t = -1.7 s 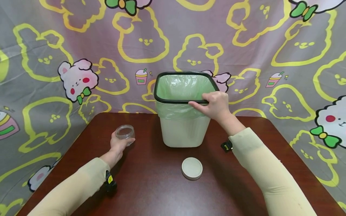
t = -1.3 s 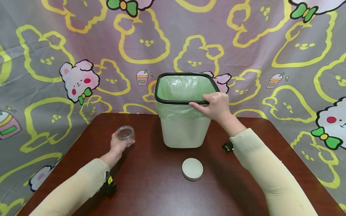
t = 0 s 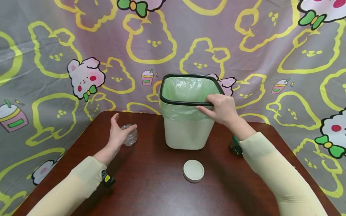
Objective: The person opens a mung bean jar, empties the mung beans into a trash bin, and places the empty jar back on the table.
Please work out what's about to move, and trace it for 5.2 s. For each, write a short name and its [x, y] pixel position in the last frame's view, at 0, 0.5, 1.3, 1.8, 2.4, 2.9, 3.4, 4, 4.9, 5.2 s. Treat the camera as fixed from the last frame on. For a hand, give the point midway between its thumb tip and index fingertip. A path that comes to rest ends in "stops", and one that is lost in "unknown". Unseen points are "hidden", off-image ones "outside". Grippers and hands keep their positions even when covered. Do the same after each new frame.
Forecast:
clear jar of mung beans: [236, 149] [236, 149] [236, 149] [236, 149] [236, 149] [237, 148] [236, 148] [232, 149] [220, 150] [216, 149]
dark green jar lid: [236, 140] [236, 140] [236, 140] [236, 140] [236, 140] [241, 139] [240, 140] [237, 142] [227, 144] [224, 144]
left hand: [126, 119] [132, 113] [151, 131] [162, 147] [176, 155] [182, 157] [187, 156] [196, 150] [212, 148] [214, 151]
right hand: [203, 107] [200, 100] [229, 104] [233, 121] [238, 134] [236, 137] [236, 139] [232, 140] [220, 140] [217, 141]

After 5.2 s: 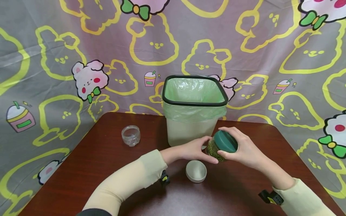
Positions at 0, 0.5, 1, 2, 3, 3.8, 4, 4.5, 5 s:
clear jar of mung beans: [218, 148] [214, 147] [211, 146] [210, 143] [209, 148] [210, 144] [210, 144] [209, 146] [208, 143]
dark green jar lid: [225, 142] [221, 141] [218, 141] [216, 138] [216, 143] [216, 137] [216, 138] [215, 140] [213, 137]
right hand: [219, 140] [215, 140] [211, 141] [215, 138] [213, 142] [215, 137] [214, 137] [213, 139] [214, 135]

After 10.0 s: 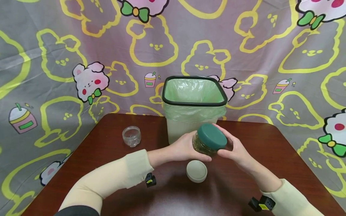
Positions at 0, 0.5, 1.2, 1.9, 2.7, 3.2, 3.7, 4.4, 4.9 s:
clear jar of mung beans: [206, 143] [208, 141] [206, 141] [206, 141] [206, 141] [204, 144] [201, 144] [192, 147] [187, 146]
dark green jar lid: [212, 136] [213, 134] [212, 135] [212, 135] [211, 136] [211, 138] [220, 134] [228, 149] [225, 162]
left hand: [211, 148] [211, 147] [210, 146] [211, 147] [210, 147] [209, 149] [205, 150] [195, 152] [190, 151]
right hand: [215, 135] [214, 135] [215, 133] [213, 135] [211, 135] [211, 137] [220, 134] [227, 149] [225, 162]

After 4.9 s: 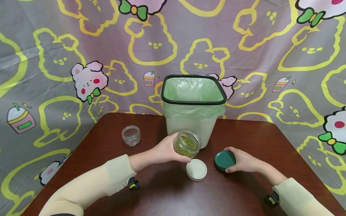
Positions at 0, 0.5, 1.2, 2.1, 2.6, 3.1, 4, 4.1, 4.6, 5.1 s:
clear jar of mung beans: [187, 145] [184, 145] [177, 143] [166, 137] [152, 129] [138, 111] [154, 77] [157, 75] [170, 63] [174, 53]
left hand: [190, 150] [187, 150] [181, 148] [169, 142] [156, 133] [142, 114] [157, 82] [160, 79] [171, 66] [174, 58]
right hand: [225, 161] [225, 163] [233, 114] [206, 106] stops

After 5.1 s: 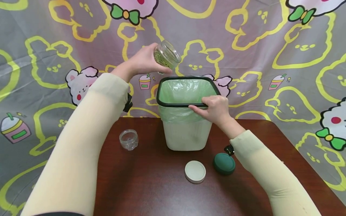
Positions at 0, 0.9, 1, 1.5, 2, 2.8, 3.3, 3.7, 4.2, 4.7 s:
clear jar of mung beans: [167, 55] [175, 64] [175, 64] [173, 63] stops
left hand: [167, 61] [177, 67] [177, 67] [175, 66] [175, 67] [174, 66] stops

